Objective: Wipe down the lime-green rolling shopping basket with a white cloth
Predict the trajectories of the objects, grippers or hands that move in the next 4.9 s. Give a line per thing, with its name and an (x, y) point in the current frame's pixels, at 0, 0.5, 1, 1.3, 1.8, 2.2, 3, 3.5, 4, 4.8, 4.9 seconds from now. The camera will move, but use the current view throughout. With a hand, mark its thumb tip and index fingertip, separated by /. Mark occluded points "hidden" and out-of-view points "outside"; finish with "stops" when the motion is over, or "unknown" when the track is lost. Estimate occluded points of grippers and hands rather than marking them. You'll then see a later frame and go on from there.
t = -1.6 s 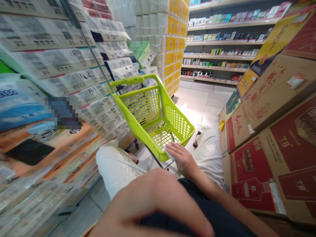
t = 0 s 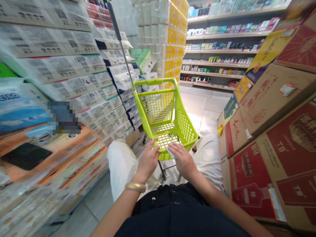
white cloth: (170, 151) (161, 153) (167, 152) (175, 150) (167, 152) (175, 149) (165, 153) (157, 154) (176, 150) (166, 156) (171, 155)
left hand: (157, 152)/(161, 150) (155, 150)/(159, 148) (155, 151)/(158, 149) (153, 152)/(156, 150) (153, 153)/(156, 150) (153, 153)/(156, 150) (152, 154)/(155, 150) (152, 154)/(154, 149) (152, 155)/(154, 151) (152, 155)/(153, 153) (151, 156)/(152, 154)
right hand: (177, 155)/(167, 147) (169, 157)/(158, 149) (173, 157)/(163, 147) (180, 154)/(171, 145) (173, 157)/(162, 148) (179, 153)/(170, 144) (171, 156)/(160, 149) (163, 160)/(152, 152) (181, 155)/(171, 146) (174, 159)/(162, 152) (179, 158)/(168, 151)

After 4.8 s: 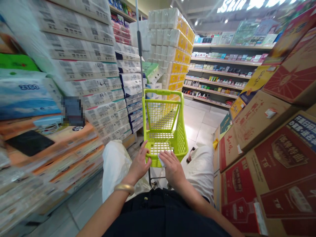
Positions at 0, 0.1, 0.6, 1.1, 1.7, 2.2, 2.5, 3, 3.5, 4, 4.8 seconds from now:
lime-green rolling shopping basket: (163, 128) (163, 129) (163, 130) (163, 130) (161, 132) (155, 133) (155, 133) (155, 134) (159, 134) (164, 135) (165, 137)
white cloth: (161, 160) (167, 159) (163, 159) (157, 162) (167, 161) (166, 165) (167, 155) (169, 151) (167, 156) (167, 160) (162, 167)
left hand: (148, 158)/(150, 156) (148, 158)/(149, 156) (146, 160)/(148, 157) (146, 161)/(148, 158) (142, 155)/(142, 158) (157, 171)/(162, 166) (156, 173)/(160, 169) (159, 174)/(160, 171) (155, 172)/(154, 173) (154, 171)/(153, 173) (153, 172)/(151, 174)
right hand: (169, 164)/(158, 155) (174, 163)/(164, 155) (170, 163)/(160, 154) (163, 164)/(152, 157) (174, 164)/(164, 157) (171, 166)/(162, 159) (172, 158)/(163, 151) (173, 155)/(164, 150) (172, 158)/(161, 154) (172, 160)/(162, 155) (167, 170)/(161, 166)

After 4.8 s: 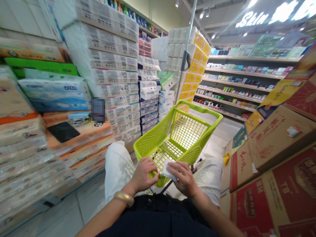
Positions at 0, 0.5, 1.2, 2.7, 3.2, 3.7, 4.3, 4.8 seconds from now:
white cloth: (168, 170) (164, 174) (173, 165) (178, 158) (178, 157) (176, 160) (169, 166) (169, 167)
right hand: (172, 175)/(167, 169) (170, 174)/(160, 170) (177, 167)/(168, 161) (181, 161)/(173, 156) (182, 161)/(173, 155) (179, 163)/(171, 158) (173, 168)/(165, 164) (174, 168)/(166, 164)

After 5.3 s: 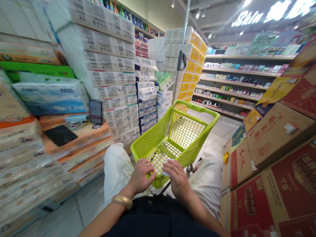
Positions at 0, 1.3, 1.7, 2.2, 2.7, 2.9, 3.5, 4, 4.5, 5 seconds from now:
white cloth: (166, 171) (169, 163) (167, 165) (168, 162) (168, 158) (182, 151) (181, 152) (185, 150) (182, 149) (186, 149)
left hand: (156, 171)/(153, 178) (167, 169)/(166, 161) (164, 172)/(163, 168) (162, 171)/(161, 165) (158, 167)/(157, 162) (158, 167)/(158, 163) (156, 164)/(155, 163) (156, 166)/(155, 163) (154, 165)/(154, 162) (153, 164)/(153, 162)
right hand: (172, 170)/(163, 167) (173, 164)/(166, 159) (173, 165)/(164, 161) (174, 163)/(165, 158) (175, 160)/(166, 155) (185, 155)/(177, 149) (185, 156)/(177, 149) (188, 155)/(180, 148) (186, 154)/(177, 147) (190, 153)/(181, 147)

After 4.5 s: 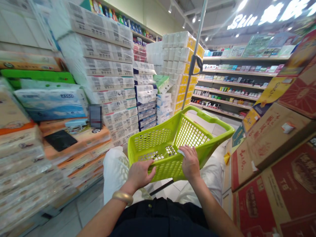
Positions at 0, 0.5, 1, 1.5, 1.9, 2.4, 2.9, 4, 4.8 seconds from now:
white cloth: (181, 151) (185, 151) (186, 151) (174, 157) (172, 158) (184, 152) (186, 152) (185, 152) (178, 154)
right hand: (185, 156)/(176, 150) (189, 155)/(181, 149) (191, 156)/(182, 149) (181, 161)/(171, 155) (179, 161)/(170, 155) (187, 157)/(180, 150) (189, 155)/(182, 150) (187, 157)/(180, 150) (184, 158)/(175, 152)

